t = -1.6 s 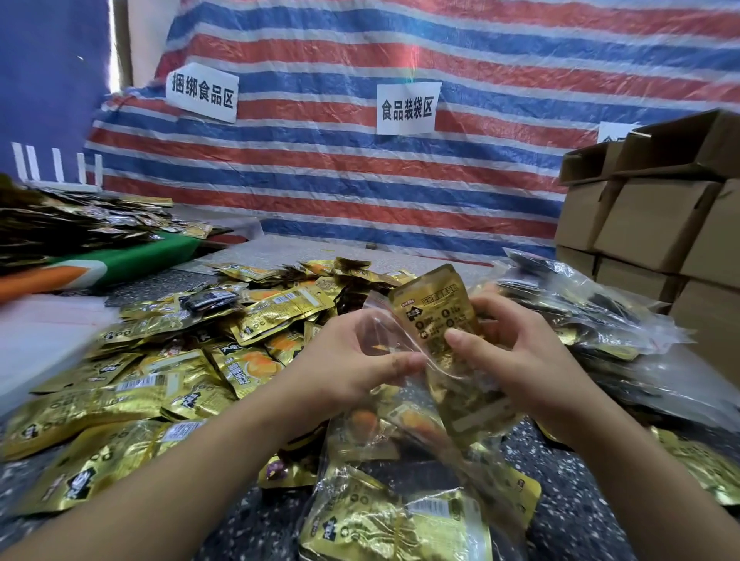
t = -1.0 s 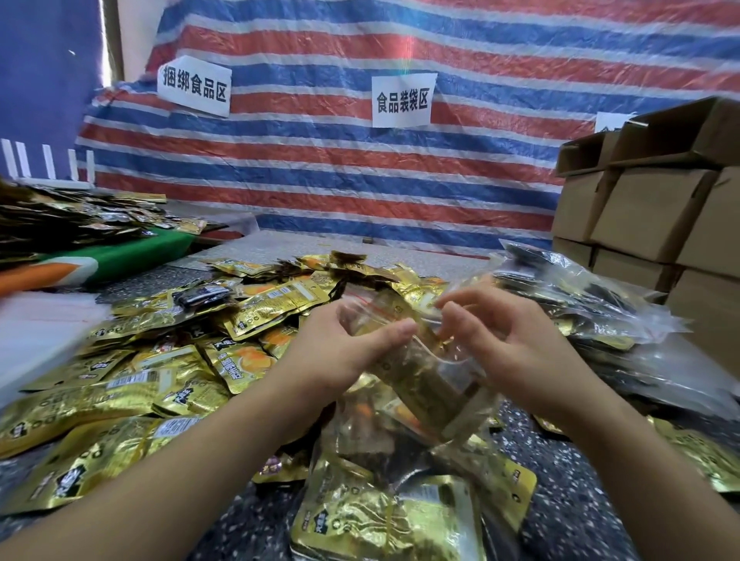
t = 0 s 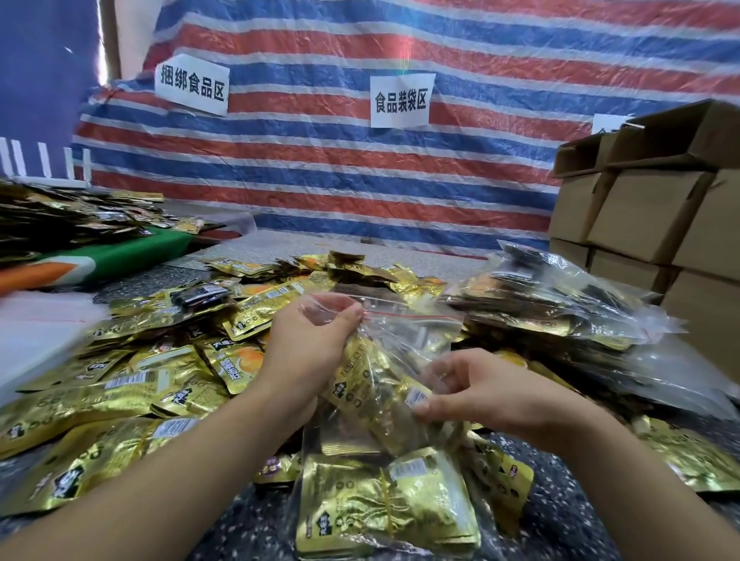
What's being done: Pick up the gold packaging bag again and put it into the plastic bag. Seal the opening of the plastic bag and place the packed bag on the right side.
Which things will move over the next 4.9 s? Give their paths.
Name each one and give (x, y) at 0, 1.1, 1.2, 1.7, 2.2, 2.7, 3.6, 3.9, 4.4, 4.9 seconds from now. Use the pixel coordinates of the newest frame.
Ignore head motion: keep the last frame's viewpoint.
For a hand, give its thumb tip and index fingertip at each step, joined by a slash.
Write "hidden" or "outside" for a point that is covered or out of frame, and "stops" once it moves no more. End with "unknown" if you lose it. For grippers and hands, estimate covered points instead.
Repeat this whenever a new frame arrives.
clear zip bag with gold packets: (387, 428) (414, 410) (415, 411) (422, 422) (428, 427) (431, 425) (428, 426) (427, 427) (428, 428) (417, 422)
small gold packet bundle: (384, 396) (417, 416) (414, 417) (410, 428) (413, 442) (416, 442) (414, 446) (414, 447) (414, 448) (408, 445)
left hand: (360, 305)/(356, 303) (373, 297)/(378, 314) (364, 285)/(378, 306) (366, 305)/(374, 316) (352, 301)/(370, 313) (359, 298)/(379, 308) (353, 296)/(366, 312) (354, 297)/(365, 314) (357, 291)/(367, 319) (348, 284)/(352, 319)
right hand: (405, 411)/(415, 406) (491, 288)/(480, 298) (486, 291)/(483, 304) (506, 310)/(509, 312) (504, 316)/(495, 306) (369, 292)/(373, 295) (359, 299)/(369, 311) (358, 300)/(365, 315) (359, 300)/(371, 315) (404, 310)/(415, 322)

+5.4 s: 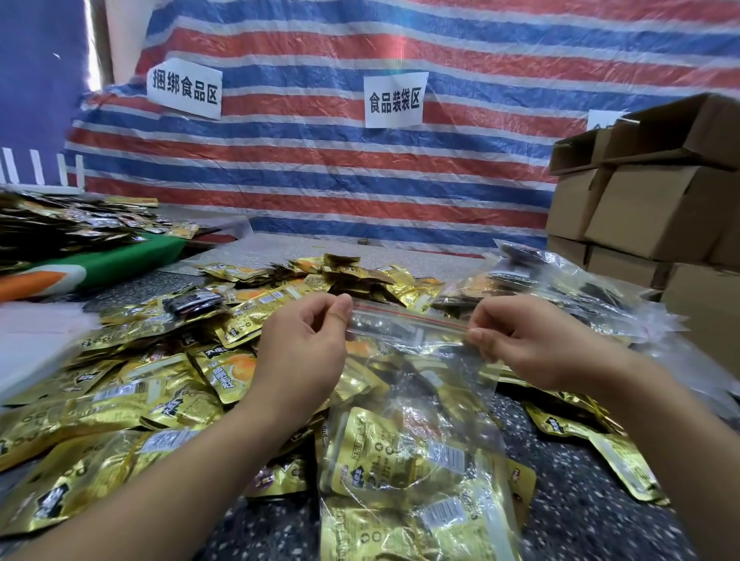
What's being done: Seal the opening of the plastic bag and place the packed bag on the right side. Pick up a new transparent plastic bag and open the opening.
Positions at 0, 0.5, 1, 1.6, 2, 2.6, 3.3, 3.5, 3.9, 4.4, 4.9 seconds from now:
clear zip bag with gold packets: (414, 437) (424, 440) (410, 415) (479, 281) (508, 262) (481, 288) (526, 293) stops
small gold packet bundle: (407, 457) (406, 461) (393, 448) (452, 279) (488, 258) (454, 295) (481, 316) stops
left hand: (343, 291)/(352, 325) (338, 294)/(351, 319) (295, 274)/(321, 302) (367, 292)/(367, 305) (359, 302)/(357, 309) (364, 312)/(369, 319) (357, 324)/(372, 335) (360, 306)/(368, 351) (342, 313)/(350, 329) (92, 315)/(87, 325) (26, 361)/(25, 375)
right hand: (465, 333)/(478, 347) (482, 323)/(475, 330) (435, 476)/(444, 475) (477, 327)/(457, 321) (495, 293)/(487, 288) (468, 317)/(477, 320) (499, 329)/(485, 339) (459, 327)/(448, 362) (432, 324)/(434, 376) (415, 335)/(432, 404) (407, 343)/(419, 407)

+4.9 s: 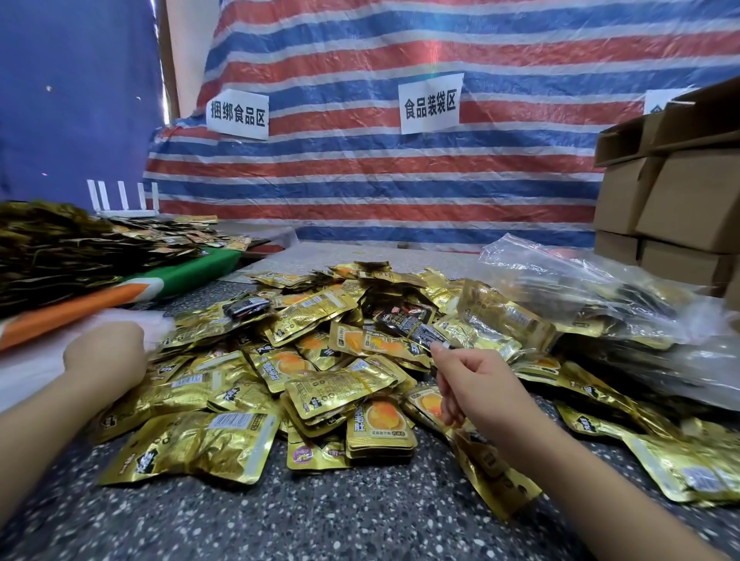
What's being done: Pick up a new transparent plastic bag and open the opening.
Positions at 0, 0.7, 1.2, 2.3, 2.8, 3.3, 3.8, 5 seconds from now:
clear zip bag with red seal: (69, 353) (236, 351) (359, 350) (475, 321) (528, 315) (527, 320) (526, 337) (528, 422)
left hand: (124, 355)/(124, 366) (316, 299)/(328, 273) (430, 358)/(451, 313) (484, 385)/(484, 328) (446, 350)/(444, 369) (453, 373)/(429, 378) (441, 375)/(439, 388) (457, 360)/(434, 376)
right hand: (431, 340)/(441, 398) (431, 341)/(439, 392) (460, 330)/(445, 366) (478, 326)/(464, 340) (447, 331)/(444, 347) (438, 344)/(432, 361) (426, 348)/(436, 377) (499, 333)/(510, 353)

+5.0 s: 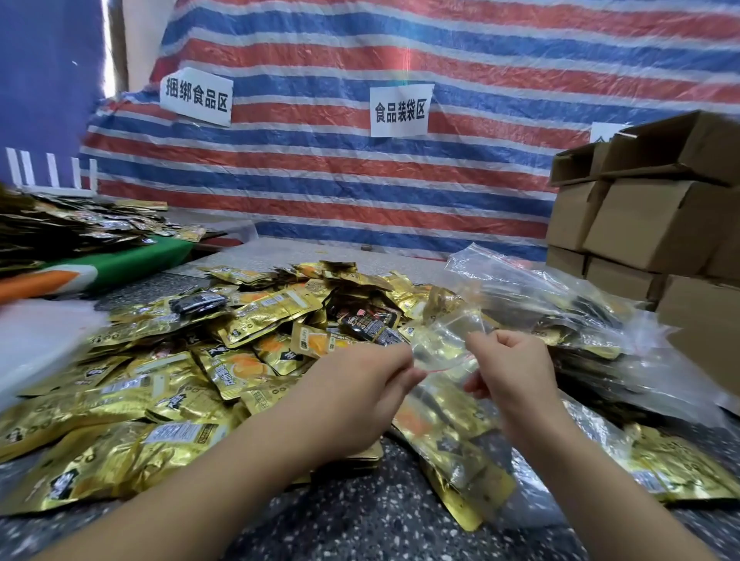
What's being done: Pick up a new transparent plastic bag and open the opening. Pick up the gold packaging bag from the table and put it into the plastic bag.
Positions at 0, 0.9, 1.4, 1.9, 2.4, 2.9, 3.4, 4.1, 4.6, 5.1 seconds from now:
clear zip bag with red seal: (497, 434) (435, 468) (431, 462) (428, 456) (439, 450) (451, 463) (427, 444) (396, 462) (376, 441) (374, 424)
large gold packet bundle: (268, 313) (268, 313) (250, 324) (293, 240) (466, 287) (458, 301) (447, 332) (439, 422) (375, 456) (362, 444)
left hand: (426, 368)/(401, 384) (387, 360)/(378, 373) unknown
right hand: (465, 341)/(476, 361) (283, 313)/(278, 304) (265, 343)/(243, 303) (292, 244)/(285, 233) (452, 285)/(442, 282) (452, 315)/(444, 287) (440, 339)/(429, 316) (430, 415)/(429, 408) (417, 315)/(419, 352) (454, 336)/(453, 355)

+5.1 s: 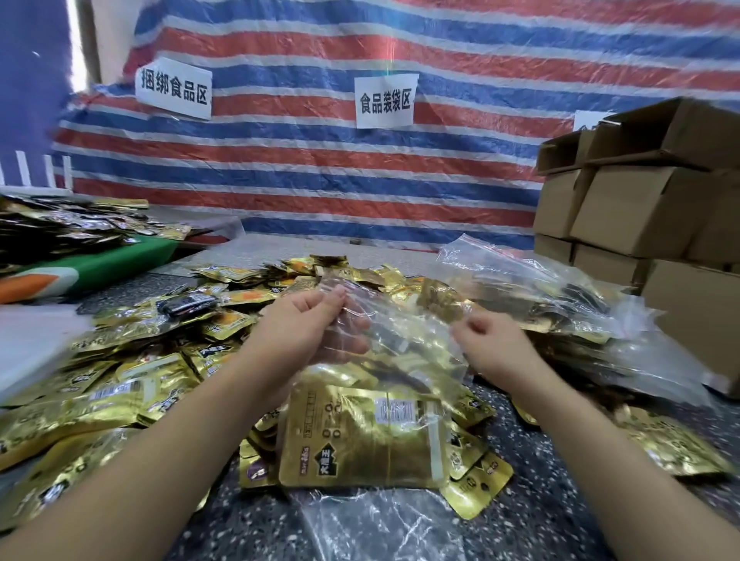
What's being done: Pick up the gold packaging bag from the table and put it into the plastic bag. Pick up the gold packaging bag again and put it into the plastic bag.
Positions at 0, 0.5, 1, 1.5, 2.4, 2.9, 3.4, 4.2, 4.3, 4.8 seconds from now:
clear zip bag with red seal: (376, 416) (371, 427) (371, 427) (373, 433) (361, 432) (365, 434) (367, 438) (411, 398) (412, 396) (405, 419)
large gold packet bundle: (364, 437) (358, 454) (353, 464) (353, 464) (355, 457) (363, 463) (364, 475) (407, 488) (414, 506) (404, 530)
narrow gold packet bundle: (457, 399) (446, 393) (453, 342) (480, 285) (422, 342) (424, 350) (411, 385) (410, 424) (409, 439) (402, 470)
left hand: (342, 294)/(356, 315) (346, 301)/(357, 326) (357, 311)/(365, 338) (357, 313)/(367, 337) (349, 295)/(364, 332) (352, 297)/(375, 327) (359, 297)/(371, 343) (393, 331)/(400, 357) (386, 336)/(405, 361) (358, 292)/(372, 314)
right hand: (451, 326)/(450, 345) (412, 383)/(445, 378) (439, 334)/(442, 351) (466, 277)/(460, 280) (421, 317)/(404, 307) (415, 325)/(403, 319) (385, 346)/(385, 339) (446, 271)/(447, 286) (449, 266)/(453, 282) (426, 295)/(434, 323)

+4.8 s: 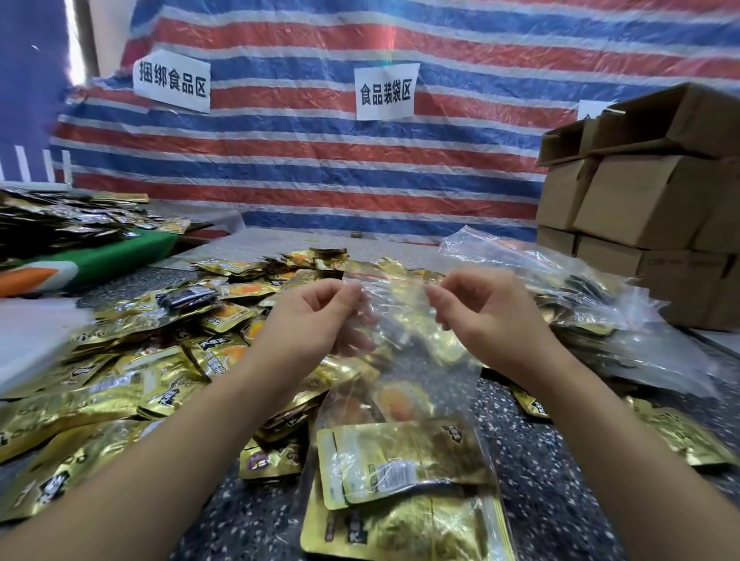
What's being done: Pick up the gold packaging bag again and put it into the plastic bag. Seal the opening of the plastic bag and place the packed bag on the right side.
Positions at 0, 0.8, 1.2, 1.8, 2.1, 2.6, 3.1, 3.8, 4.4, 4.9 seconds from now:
clear zip bag with red seal: (405, 411) (397, 432) (399, 431) (398, 433) (397, 433) (393, 424) (368, 411) (357, 404) (357, 389) (519, 288)
large gold packet bundle: (405, 520) (397, 530) (398, 529) (397, 531) (396, 532) (396, 532) (367, 522) (349, 512) (353, 488) (487, 341)
narrow gold packet bundle: (402, 460) (400, 469) (401, 468) (400, 470) (399, 470) (396, 471) (369, 458) (353, 448) (351, 430) (491, 303)
left hand: (357, 283)/(371, 305) (376, 299)/(394, 313) (377, 293)/(390, 307) (379, 296)/(392, 310) (379, 294)/(391, 312) (348, 276)/(357, 301) (317, 258)/(337, 274) (294, 254)/(312, 281) (320, 264)/(340, 289) (286, 247)/(323, 274)
right hand: (426, 286)/(434, 313) (387, 305)/(392, 313) (386, 299)/(392, 314) (386, 303)/(391, 315) (387, 304)/(392, 317) (384, 302)/(399, 316) (429, 305)/(446, 320) (440, 296)/(442, 308) (401, 345)/(390, 373) (531, 293)/(535, 297)

